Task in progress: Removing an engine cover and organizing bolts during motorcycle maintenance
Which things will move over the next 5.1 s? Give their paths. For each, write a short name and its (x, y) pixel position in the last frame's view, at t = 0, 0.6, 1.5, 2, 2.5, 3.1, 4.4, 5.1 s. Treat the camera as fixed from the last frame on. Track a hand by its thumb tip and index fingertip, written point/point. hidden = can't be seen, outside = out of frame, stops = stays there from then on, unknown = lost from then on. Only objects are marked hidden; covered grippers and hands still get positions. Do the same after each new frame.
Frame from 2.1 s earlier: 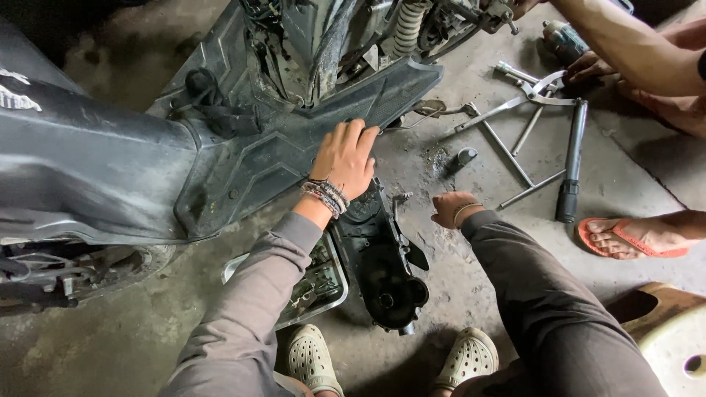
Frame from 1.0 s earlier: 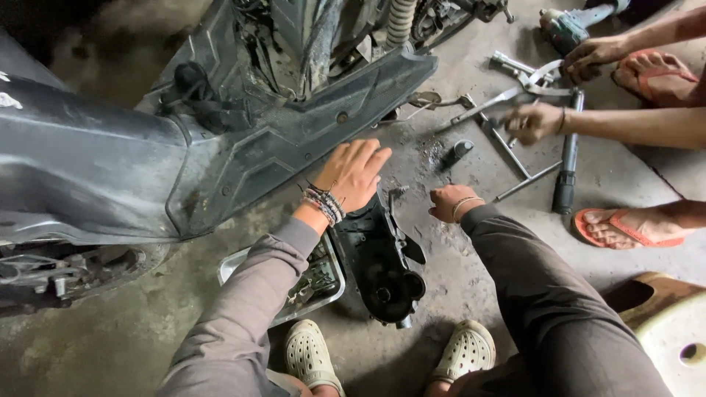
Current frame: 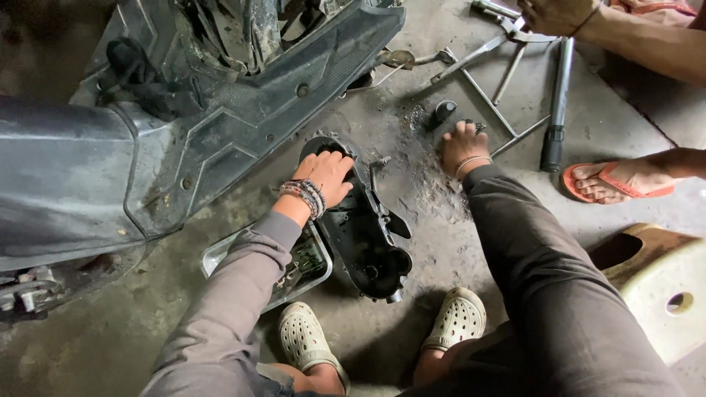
small dark starter gear with shaft: (472, 127) (464, 133) (462, 143) (447, 148) (432, 152) (390, 175) (313, 250) hidden
left hand: (350, 185)/(345, 168) (349, 183)/(343, 167) (346, 183)/(341, 167) (344, 183)/(339, 168) (340, 181)/(335, 166) (326, 194)/(321, 183) (314, 255)/(312, 241) (316, 234)/(312, 225)
right hand: (446, 151)/(452, 139) (472, 142)/(474, 136) (467, 154)/(470, 147) (443, 151)/(446, 148) (438, 163)/(441, 161) (408, 170)/(398, 159) (353, 157)/(346, 147) (447, 107)/(455, 98)

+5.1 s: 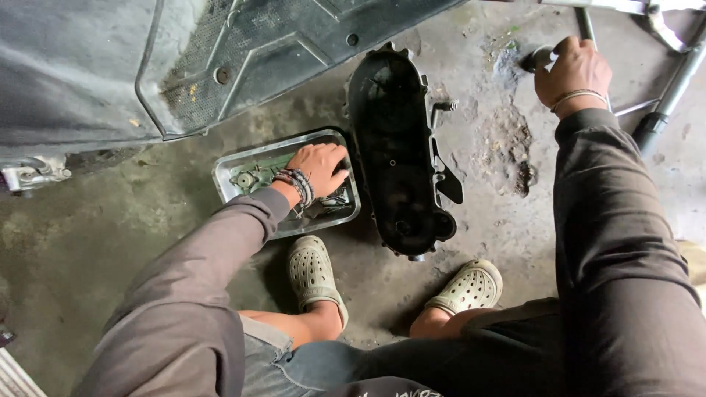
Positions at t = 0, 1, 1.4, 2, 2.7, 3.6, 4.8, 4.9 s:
dark cylindrical metal sleeve: (538, 58) (491, 98) (400, 136) (348, 171) (351, 185) (362, 190) stops
left hand: (342, 170)/(340, 158) (341, 146)/(338, 134) (341, 159)/(335, 144) (324, 181)/(316, 179) (321, 171)/(318, 166) (306, 345)/(303, 339) (470, 101)/(454, 79) (482, 92)/(468, 71)
right hand: (547, 62)/(562, 54) (496, 98)/(498, 91) (397, 155)/(393, 139) (346, 187)/(354, 168) (348, 191)/(348, 178) (357, 202)/(352, 197) (505, 86)/(521, 83) (513, 88)/(527, 88)

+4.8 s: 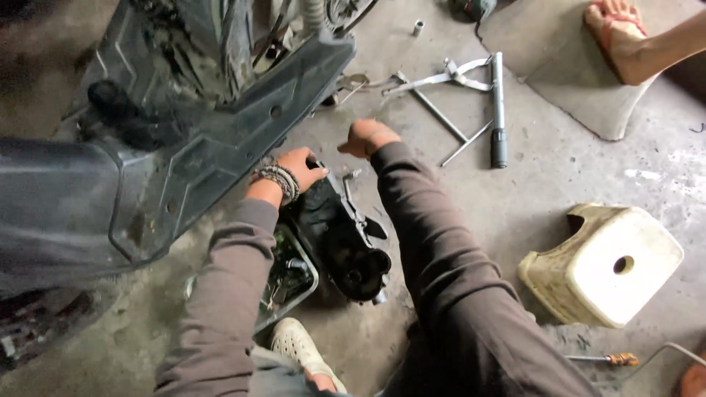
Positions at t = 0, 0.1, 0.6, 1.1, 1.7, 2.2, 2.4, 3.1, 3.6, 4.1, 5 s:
left hand: (323, 170)/(311, 159) (328, 161)/(317, 151) (328, 123)/(325, 111) (289, 145)/(279, 118) (304, 124)/(292, 106) (299, 138)/(284, 116) (288, 140)/(279, 119) (295, 171)/(275, 125) (294, 229)/(294, 214) (295, 225)/(294, 213) (285, 208)/(283, 194)
right hand: (344, 152)/(358, 146) (352, 151)/(364, 148) (346, 135)/(352, 133) (338, 143)/(352, 145) (336, 165)/(348, 167) (342, 164)/(364, 163) (328, 184)/(339, 176) (327, 192)/(338, 180) (306, 204)/(316, 189) (296, 224)/(307, 205) (310, 216)/(320, 200)

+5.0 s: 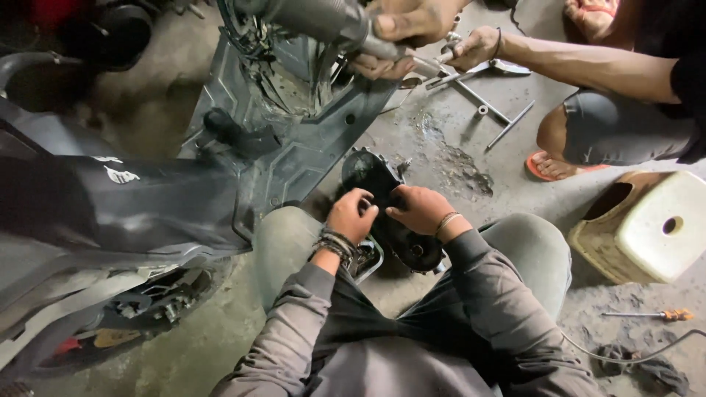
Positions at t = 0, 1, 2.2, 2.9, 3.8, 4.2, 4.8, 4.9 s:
long silver torque wrench with black grip: (370, 42) (375, 81) (377, 70) stops
left hand: (372, 209)/(368, 197) (347, 118)/(323, 92) (356, 97)/(329, 59) (357, 100)/(330, 60) (355, 100)/(327, 62) stops
right hand: (391, 212)/(395, 198) (382, 96)/(352, 111) (392, 86)/(364, 94) (392, 85)/(367, 91) (388, 87)/(362, 93) stops

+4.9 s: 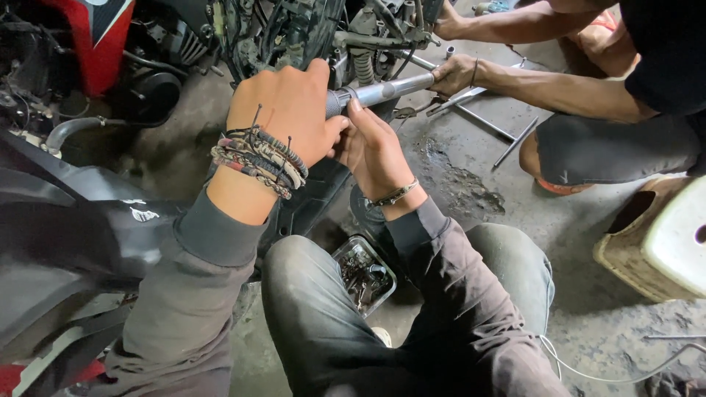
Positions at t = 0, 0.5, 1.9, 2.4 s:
long silver torque wrench with black grip: (362, 97) (363, 97) (368, 126) (367, 141)
left hand: (334, 118)/(305, 92) (336, 118)/(305, 95) (335, 160)/(315, 132) (336, 184)/(318, 152)
right hand: (356, 103)/(337, 110) (356, 103)/(338, 113) (354, 128)/(344, 144) (352, 149)/(352, 159)

